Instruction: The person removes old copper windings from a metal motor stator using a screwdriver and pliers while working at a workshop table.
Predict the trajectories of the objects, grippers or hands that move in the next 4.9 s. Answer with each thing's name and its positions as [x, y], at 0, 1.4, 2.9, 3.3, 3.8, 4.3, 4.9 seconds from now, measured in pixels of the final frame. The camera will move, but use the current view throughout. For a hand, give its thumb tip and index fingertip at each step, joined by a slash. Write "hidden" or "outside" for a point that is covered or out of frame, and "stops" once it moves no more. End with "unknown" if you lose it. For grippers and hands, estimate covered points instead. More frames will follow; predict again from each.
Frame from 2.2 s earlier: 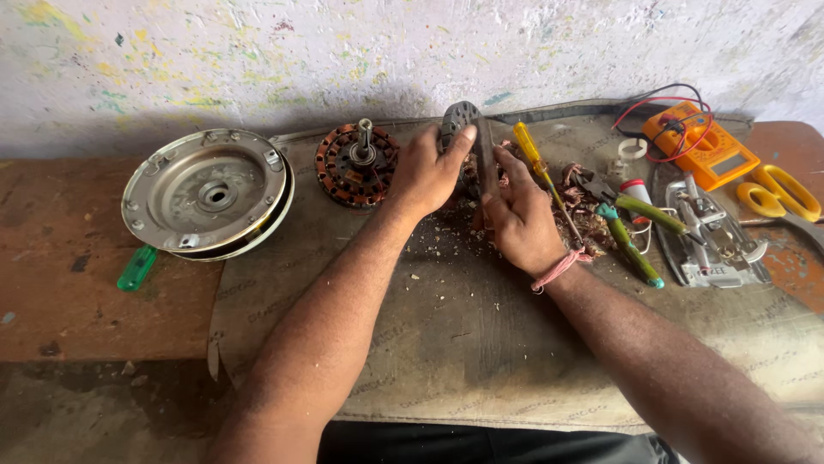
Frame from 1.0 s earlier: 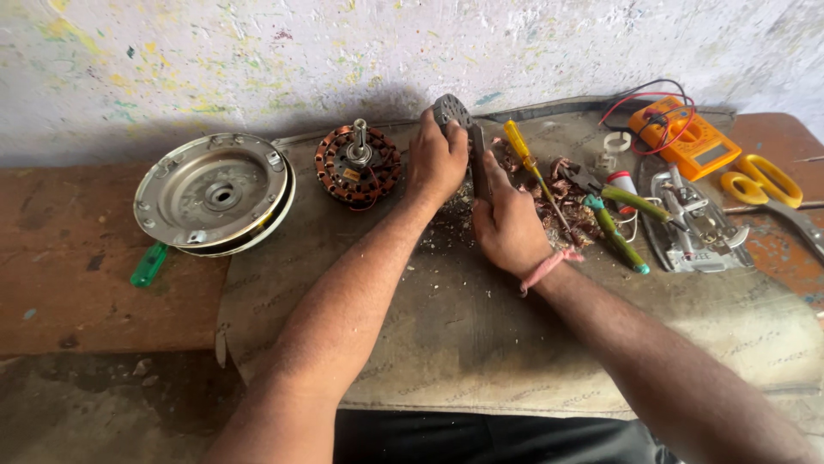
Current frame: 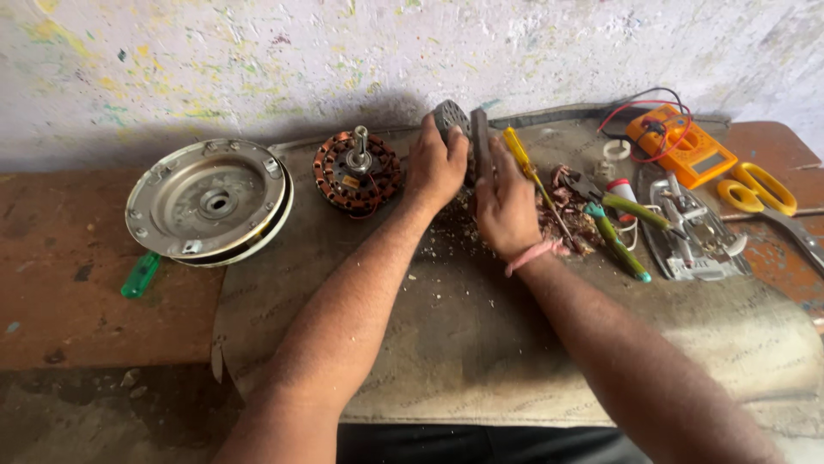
right hand: [487, 177]/[497, 130] [486, 192]/[497, 149] [485, 191]/[493, 147] [482, 193]/[494, 147] [483, 198]/[495, 152] [483, 194]/[495, 144] [485, 200]/[494, 148]

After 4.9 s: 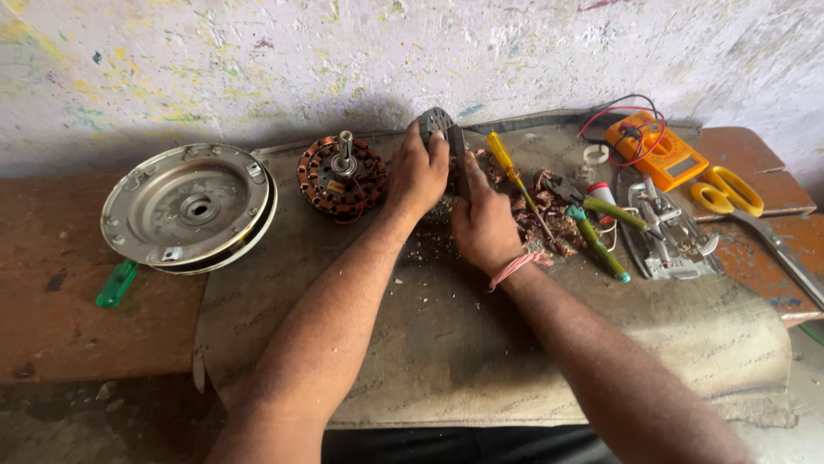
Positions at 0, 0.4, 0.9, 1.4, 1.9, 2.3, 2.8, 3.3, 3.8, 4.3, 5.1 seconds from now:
flat metal saw blade: [460, 171] [485, 203] [473, 158] [458, 162] [484, 196] [464, 162] [462, 171] [494, 174] [466, 169] [467, 203] [462, 168]
right hand: [465, 204]/[474, 153] [490, 247]/[491, 200] [478, 191]/[489, 147] [465, 196]/[471, 146] [490, 232]/[494, 185] [467, 193]/[478, 146] [464, 199]/[471, 145] [496, 212]/[507, 164] [467, 198]/[475, 157] [477, 244]/[480, 195] [463, 195]/[474, 145]

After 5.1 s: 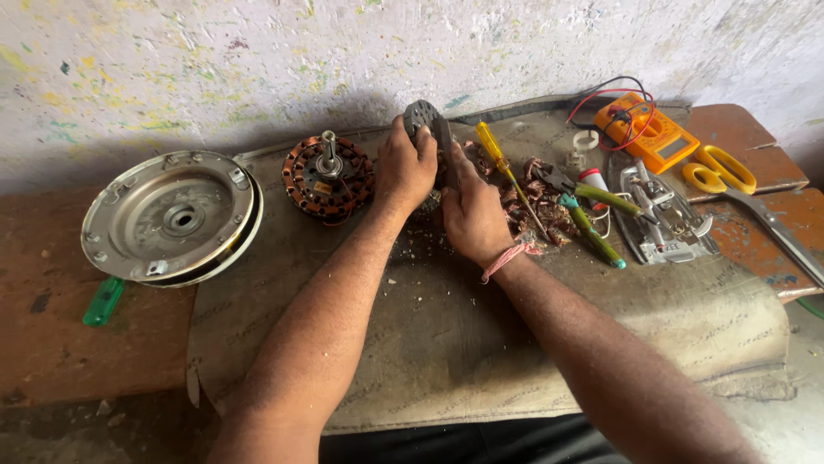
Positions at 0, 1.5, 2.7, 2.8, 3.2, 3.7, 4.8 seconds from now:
grey slotted metal stator: [425, 138] [426, 141] [432, 148] [431, 146] [429, 144] [423, 159] [425, 157]
flat metal saw blade: [448, 164] [451, 205] [491, 233] stops
green-handled pliers: [586, 202] [586, 202] [577, 205] [577, 204] [660, 115] [548, 178] [460, 193]
left hand: [425, 131]/[398, 118] [421, 133]/[403, 127] [431, 135]/[425, 145] [428, 135]/[415, 134] [431, 149]/[410, 124] [413, 133]/[414, 127] [413, 149]/[416, 144]
right hand: [450, 192]/[458, 140] [459, 239]/[458, 203] [576, 233]/[591, 216] [582, 225]/[593, 214] [661, 137]/[678, 154] [558, 210]/[539, 172] [500, 213]/[494, 204]

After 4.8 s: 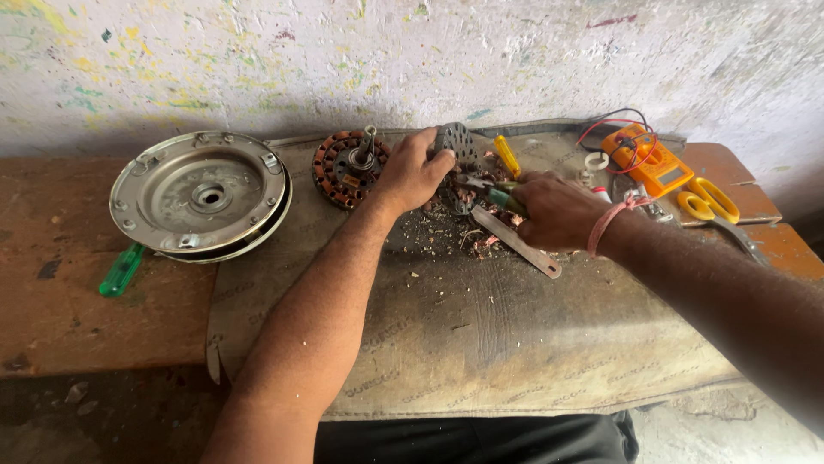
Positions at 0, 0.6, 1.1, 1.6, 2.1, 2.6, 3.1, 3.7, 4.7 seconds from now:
green-handled pliers: [505, 197] [491, 204] [517, 209] [540, 186] [594, 229] stops
yellow-handled screwdriver: [512, 168] [512, 168] [512, 168] [512, 168] [512, 168] [528, 150] [515, 127] [501, 134] [488, 124]
left hand: [448, 158]/[447, 154] [448, 155]/[449, 148] [450, 154]/[450, 137] [455, 152]/[457, 141] [452, 139]/[435, 133] [455, 139]/[438, 128] [449, 137]/[446, 152] [452, 137]/[447, 144] [454, 138]/[444, 143]
right hand: [526, 222]/[520, 214] [525, 236]/[528, 233] [508, 224]/[517, 234] [538, 207]/[552, 211] [563, 183]/[586, 183] [531, 163]/[547, 137] [505, 140]/[503, 122] [478, 142]/[484, 137] [461, 127]/[475, 137]

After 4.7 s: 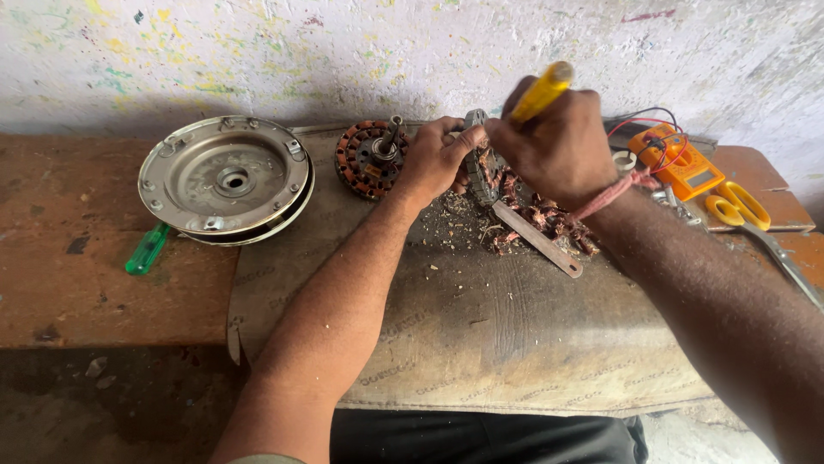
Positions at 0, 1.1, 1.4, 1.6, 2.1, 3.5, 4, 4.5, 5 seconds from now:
green-handled pliers: [625, 226] [625, 226] [625, 226] [625, 226] [625, 226] [625, 226] [628, 226] [643, 213] [576, 204]
yellow-handled screwdriver: [520, 113] [477, 230] [473, 253] [474, 253] [524, 210] [543, 202] stops
left hand: [480, 129]/[469, 134] [477, 151]/[471, 160] [479, 148]/[476, 147] [484, 144]/[478, 158] [484, 146]/[479, 146] [477, 142]/[476, 150] [479, 138]/[466, 164] [467, 166]/[454, 133] [474, 151]/[470, 127]
right hand: [492, 116]/[505, 127] [467, 215]/[468, 197] [456, 241]/[470, 233] [462, 244]/[470, 234] [499, 195]/[509, 200] [612, 195]/[620, 180] [608, 246]/[634, 241] [621, 234]/[640, 247] [573, 225]/[569, 210]

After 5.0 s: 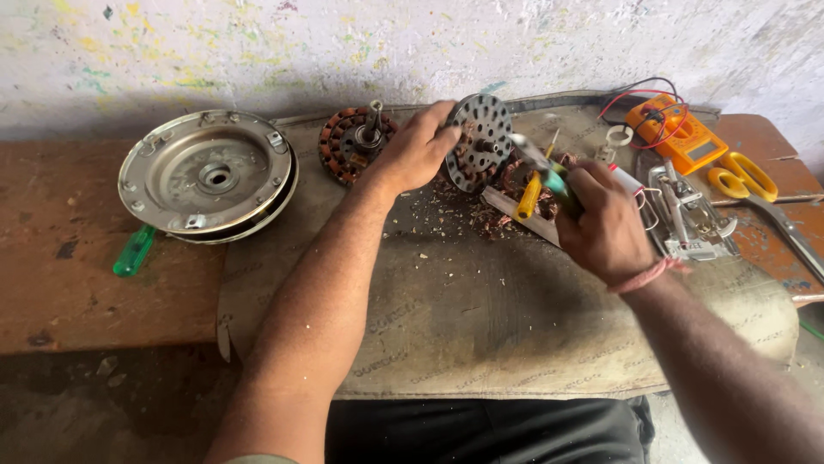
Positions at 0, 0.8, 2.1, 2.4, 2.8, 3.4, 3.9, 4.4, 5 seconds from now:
green-handled pliers: [556, 182] [523, 148] [513, 142] [513, 143] [516, 139] [517, 138] [517, 134] [512, 123] [540, 167]
left hand: [461, 129]/[457, 103] [460, 158]/[458, 120] [459, 129]/[457, 120] [460, 130]/[458, 121] [460, 129]/[456, 123] [460, 128]/[458, 130] [459, 129]/[459, 129] [459, 131]/[457, 130] [458, 127]/[447, 108]
right hand: [565, 202]/[562, 186] [553, 181]/[556, 181] [534, 183]/[522, 174] [532, 185]/[524, 176] [531, 177]/[532, 176] [528, 177]/[551, 176] [547, 156]/[552, 139] [536, 134]/[551, 107] [539, 185]/[548, 209]

